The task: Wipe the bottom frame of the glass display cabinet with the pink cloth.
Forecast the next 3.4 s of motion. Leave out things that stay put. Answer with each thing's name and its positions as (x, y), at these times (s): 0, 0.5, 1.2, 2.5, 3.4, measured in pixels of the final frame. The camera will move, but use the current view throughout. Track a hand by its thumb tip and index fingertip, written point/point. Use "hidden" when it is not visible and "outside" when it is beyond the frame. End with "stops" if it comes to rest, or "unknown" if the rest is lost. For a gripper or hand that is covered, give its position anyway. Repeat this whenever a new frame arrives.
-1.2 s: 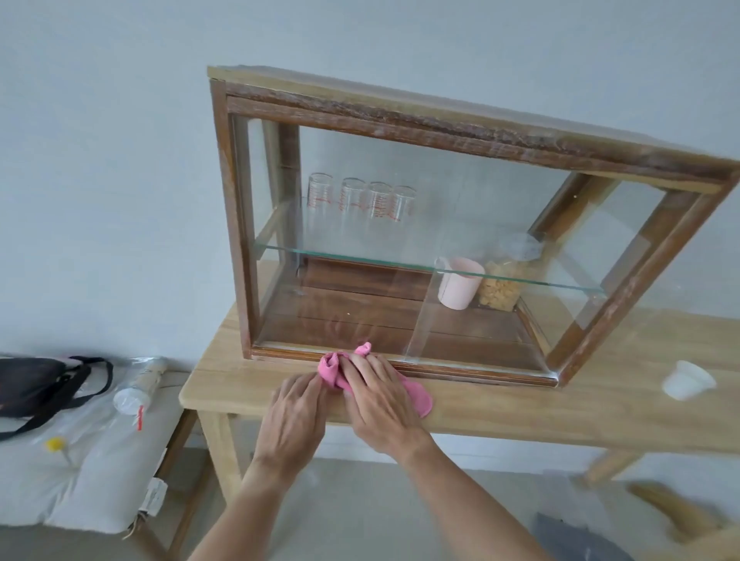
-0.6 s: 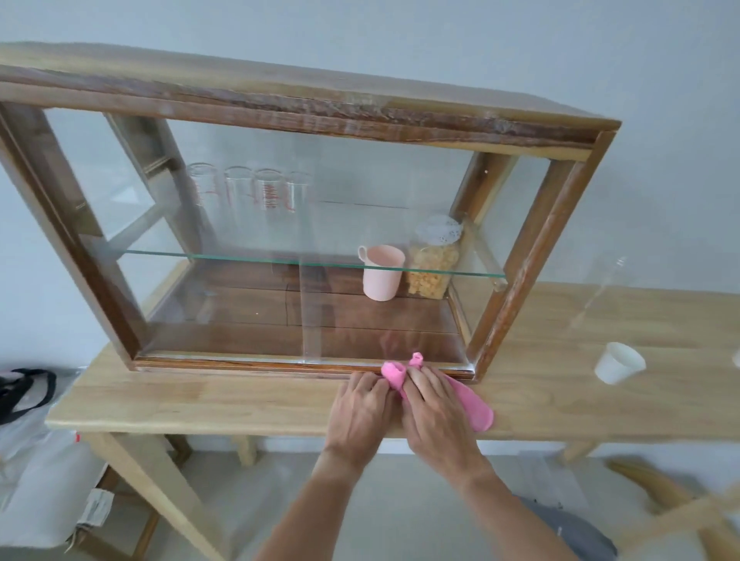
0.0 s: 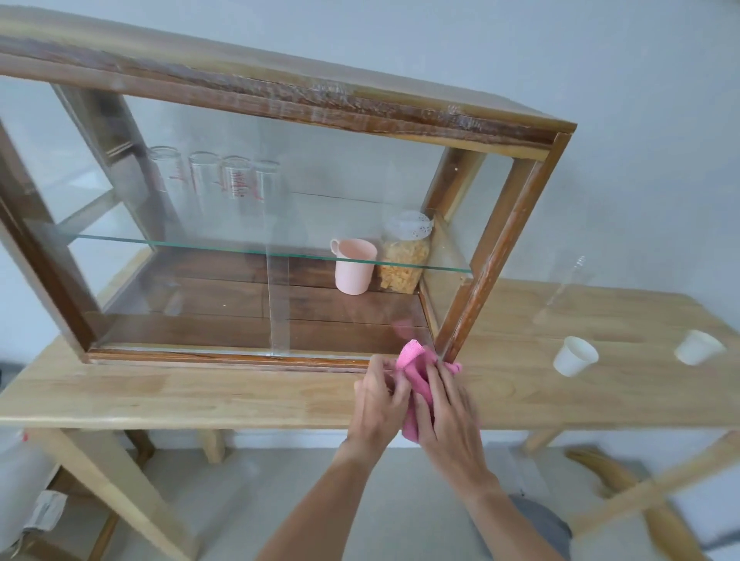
pink cloth: (416, 382) (346, 396) (61, 391) (493, 405) (518, 391)
left hand: (398, 373)/(400, 373) (316, 416)/(329, 388) (6, 411)/(25, 382) (485, 405)/(471, 386) (507, 344)/(505, 332)
right hand: (421, 393)/(429, 362) (333, 408)/(341, 379) (27, 414)/(61, 376) (501, 405)/(494, 379) (526, 371)/(517, 367)

